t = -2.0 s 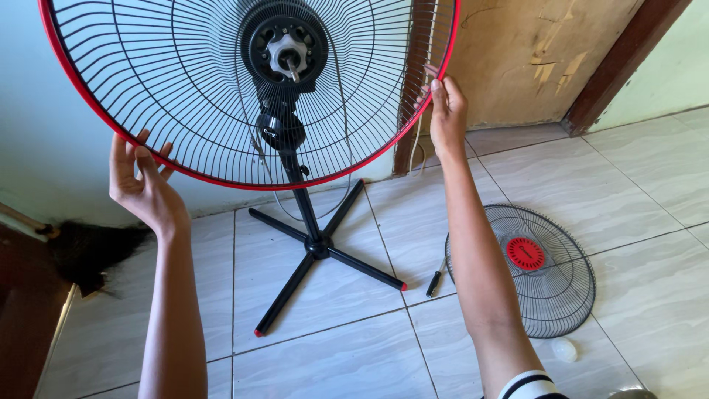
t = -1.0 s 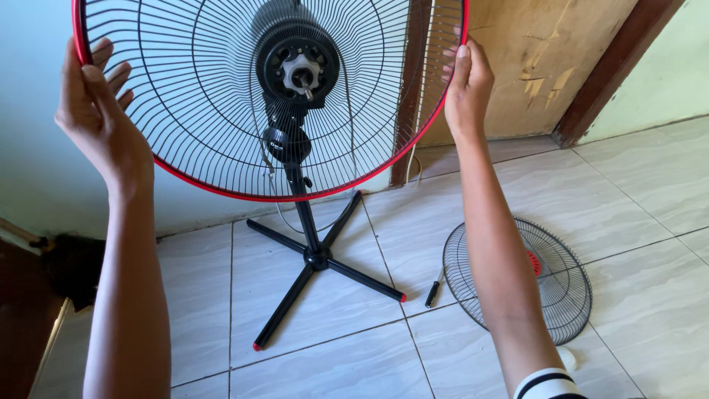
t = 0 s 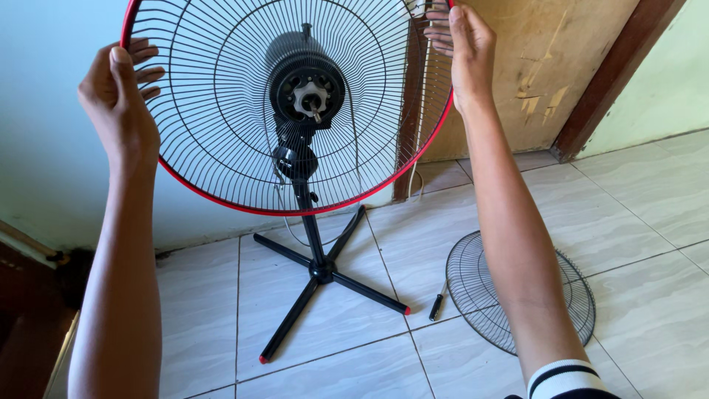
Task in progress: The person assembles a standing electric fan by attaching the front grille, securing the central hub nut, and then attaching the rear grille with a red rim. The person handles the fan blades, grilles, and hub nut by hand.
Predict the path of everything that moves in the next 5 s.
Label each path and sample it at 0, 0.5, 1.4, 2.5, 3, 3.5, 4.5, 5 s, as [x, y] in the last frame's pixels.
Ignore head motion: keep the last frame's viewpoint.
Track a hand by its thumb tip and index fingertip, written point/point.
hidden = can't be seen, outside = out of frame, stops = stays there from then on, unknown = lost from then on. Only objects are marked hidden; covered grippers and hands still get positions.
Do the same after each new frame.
black wire fan grille with red rim: [299, 81] [298, 90] [300, 96] [306, 80] [290, 44] [284, 28] [301, 53] [290, 46]
left hand: [118, 49]/[147, 46] [118, 26]/[139, 14] outside outside outside outside outside outside
right hand: [458, 10]/[438, 16] [446, 7]/[430, 7] outside outside outside outside [470, 9]/[471, 9] outside

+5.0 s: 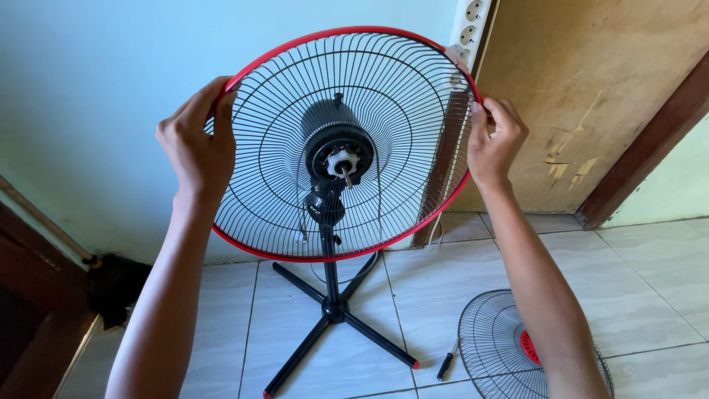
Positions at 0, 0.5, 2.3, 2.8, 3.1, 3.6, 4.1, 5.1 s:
black wire fan grille with red rim: [342, 149] [339, 156] [344, 167] [353, 165] [357, 168] [354, 165] [354, 149] [350, 159]
left hand: [228, 91]/[226, 80] [230, 106]/[228, 91] [257, 112]/[251, 101] [307, 78]/[287, 71] [302, 75]/[277, 70] [295, 67]/[279, 69] [372, 18]/[354, 21] [290, 60]/[277, 61]

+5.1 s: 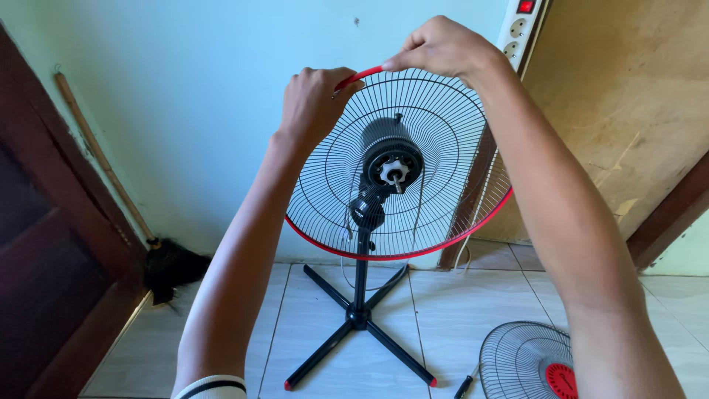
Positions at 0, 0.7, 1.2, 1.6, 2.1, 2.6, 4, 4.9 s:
black wire fan grille with red rim: [399, 164] [402, 168] [404, 162] [404, 164] [404, 160] [405, 160] [407, 152] [402, 151]
left hand: [362, 85]/[352, 86] [363, 81]/[355, 81] [361, 87]/[347, 93] [349, 81]/[335, 93] [342, 87]/[335, 84] [310, 116]/[306, 120] [282, 158]/[280, 152] [293, 154]/[291, 148]
right hand: [391, 71]/[402, 65] [368, 77]/[396, 81] [375, 78]/[404, 69] [354, 82]/[389, 74] [343, 81]/[348, 76] [315, 98]/[343, 92] [290, 132]/[295, 119] [295, 123]/[311, 111]

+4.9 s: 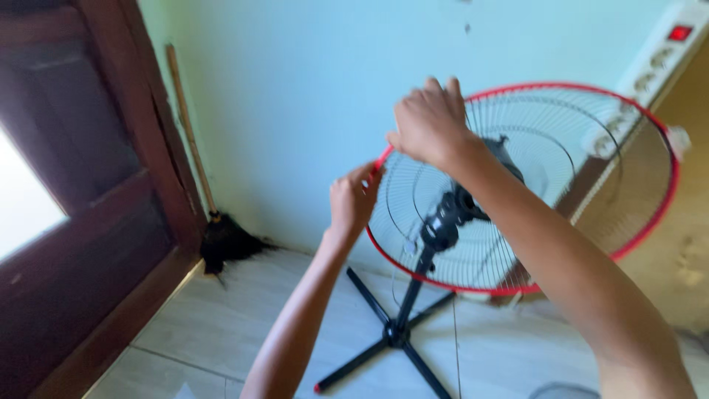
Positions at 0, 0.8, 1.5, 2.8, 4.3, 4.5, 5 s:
black wire fan grille with red rim: [510, 186] [477, 156] [483, 167] [490, 187] [469, 173] [473, 168] [500, 171]
left hand: [384, 169]/[381, 162] [377, 169]/[371, 167] [378, 169]/[372, 171] [407, 145]/[417, 123] [387, 268]/[390, 265] [387, 259]/[384, 253] [414, 113]/[423, 98]
right hand: [393, 138]/[412, 127] [388, 149]/[404, 139] [390, 147]/[400, 139] [625, 149]/[618, 139] [651, 149]/[631, 148] [663, 146]/[643, 143] [534, 279]/[538, 268]

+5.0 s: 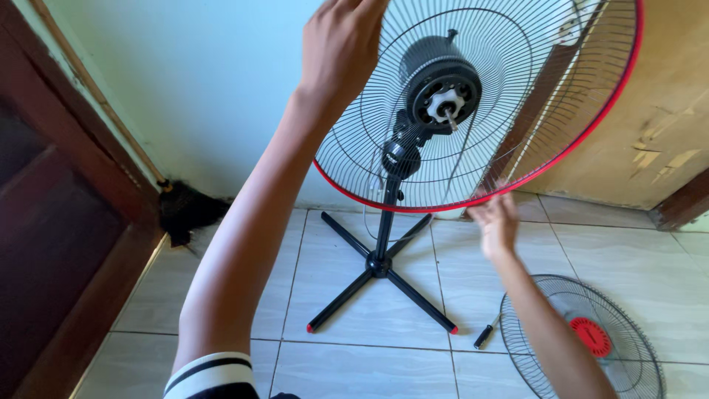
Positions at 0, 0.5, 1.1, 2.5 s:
black wire fan grille with red rim: [460, 86] [447, 87] [441, 93] [447, 78]
right hand: [497, 195]/[500, 184] [485, 194]/[475, 188] [594, 93]/[587, 85] [590, 112]/[592, 97]

